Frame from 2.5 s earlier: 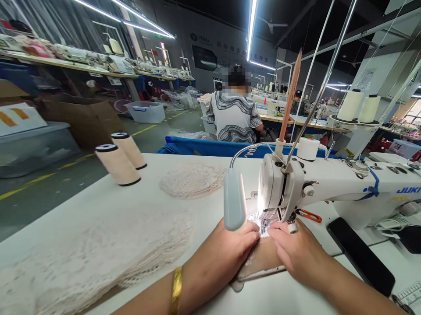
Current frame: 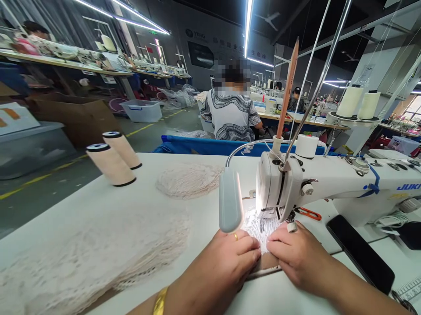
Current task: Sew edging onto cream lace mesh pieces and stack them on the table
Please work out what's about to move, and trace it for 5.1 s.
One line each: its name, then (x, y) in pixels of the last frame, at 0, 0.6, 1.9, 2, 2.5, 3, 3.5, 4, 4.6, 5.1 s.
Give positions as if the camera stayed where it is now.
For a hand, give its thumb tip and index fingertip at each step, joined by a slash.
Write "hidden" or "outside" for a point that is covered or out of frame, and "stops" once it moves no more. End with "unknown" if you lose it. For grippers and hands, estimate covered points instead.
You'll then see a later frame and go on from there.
cream lace mesh piece: (261, 231) (259, 222) (240, 280) (243, 276) (250, 274) (251, 275) (252, 275) (251, 275) (252, 275) (253, 269)
left hand: (246, 255)/(255, 273) (255, 236)/(263, 241) (234, 252)/(233, 254) (240, 252)/(240, 250) (261, 243)/(253, 259) (262, 246)/(261, 259) (260, 245)/(259, 258) (260, 247)/(262, 255) (261, 247)/(262, 257) (265, 252)/(268, 252)
right hand: (278, 252)/(270, 260) (282, 239)/(265, 230) (260, 269)/(261, 279) (264, 267)/(267, 276) (263, 254)/(264, 244) (264, 251)/(266, 251) (264, 251)/(267, 251) (264, 252)/(266, 248) (269, 247)/(270, 254) (268, 251)/(268, 257)

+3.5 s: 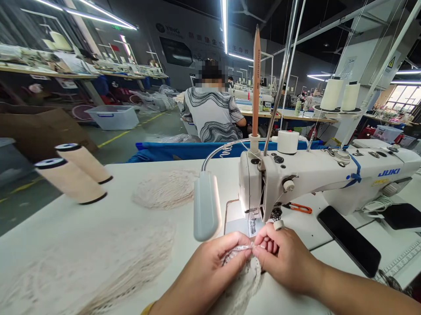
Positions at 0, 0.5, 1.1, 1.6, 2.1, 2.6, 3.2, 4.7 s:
cream lace mesh piece: (243, 278) (243, 278) (244, 278) (244, 272) (247, 274) (251, 272) (248, 263) (250, 246)
left hand: (250, 247)/(251, 260) (250, 249)/(254, 257) (251, 249)/(254, 259) (255, 254)/(259, 252) (250, 245)/(244, 258) (249, 249)/(254, 260) (245, 241)/(251, 250) (244, 250)/(250, 253)
right hand: (256, 252)/(258, 252) (255, 253)/(257, 249) (260, 248)/(261, 255) (259, 252)/(259, 257) (264, 244)/(264, 253) (263, 245)/(264, 258) (269, 242)/(258, 246) (262, 239)/(259, 249)

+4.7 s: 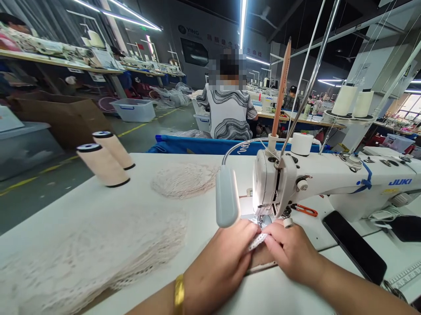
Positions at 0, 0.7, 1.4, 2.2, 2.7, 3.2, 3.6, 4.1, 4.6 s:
cream lace mesh piece: (257, 241) (252, 232) (250, 231) (250, 229) (249, 227) (248, 224) (248, 225) (249, 232) (253, 234)
left hand: (251, 244)/(256, 248) (251, 230)/(257, 241) (256, 229)/(254, 241) (254, 227)/(254, 239) (257, 225)/(257, 240) (258, 224)/(250, 241) (258, 222)/(251, 241) (256, 230)/(255, 246) (254, 252)/(259, 267)
right hand: (268, 236)/(264, 245) (265, 230)/(262, 241) (266, 228)/(255, 234) (269, 226)/(261, 234) (267, 236)/(263, 241) (265, 226)/(265, 236) (267, 225)/(266, 236) (268, 230)/(267, 241) (273, 249)/(269, 260)

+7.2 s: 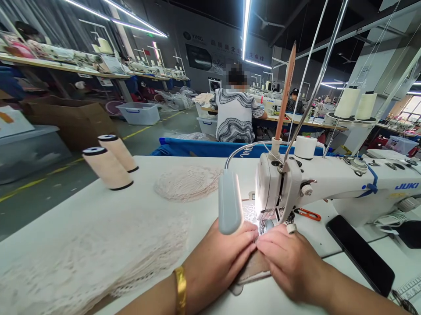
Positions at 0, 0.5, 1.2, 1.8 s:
cream lace mesh piece: (251, 216) (266, 265) (267, 244) (266, 242)
left hand: (251, 240)/(256, 246) (244, 240)/(250, 251) (255, 253)/(260, 268) (251, 252)/(260, 263)
right hand: (271, 256)/(259, 259) (282, 238)/(282, 245) (279, 256)/(269, 262) (277, 255)/(269, 262)

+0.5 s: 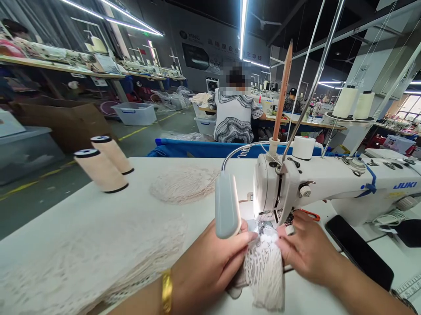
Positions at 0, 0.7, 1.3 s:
cream lace mesh piece: (264, 267) (266, 246) (264, 244)
left hand: (242, 242)/(249, 253) (253, 255)/(259, 270) (250, 254)/(259, 265)
right hand: (280, 239)/(281, 246) (278, 257)/(268, 264) (276, 257)/(268, 263)

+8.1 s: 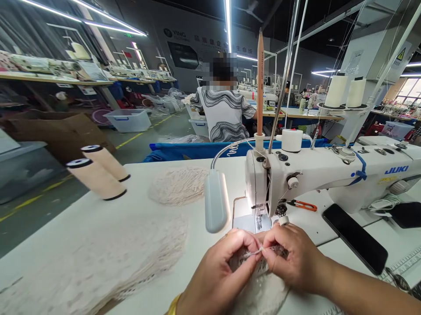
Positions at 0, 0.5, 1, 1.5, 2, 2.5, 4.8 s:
cream lace mesh piece: (261, 282) (260, 283) (261, 285) (269, 299) (267, 278) (268, 265) (259, 240)
right hand: (263, 252)/(266, 256) (263, 253)/(267, 256) (261, 257)/(265, 254) (269, 258)/(275, 267) (268, 246)/(262, 246) (274, 239)/(264, 244) (265, 249)/(274, 259)

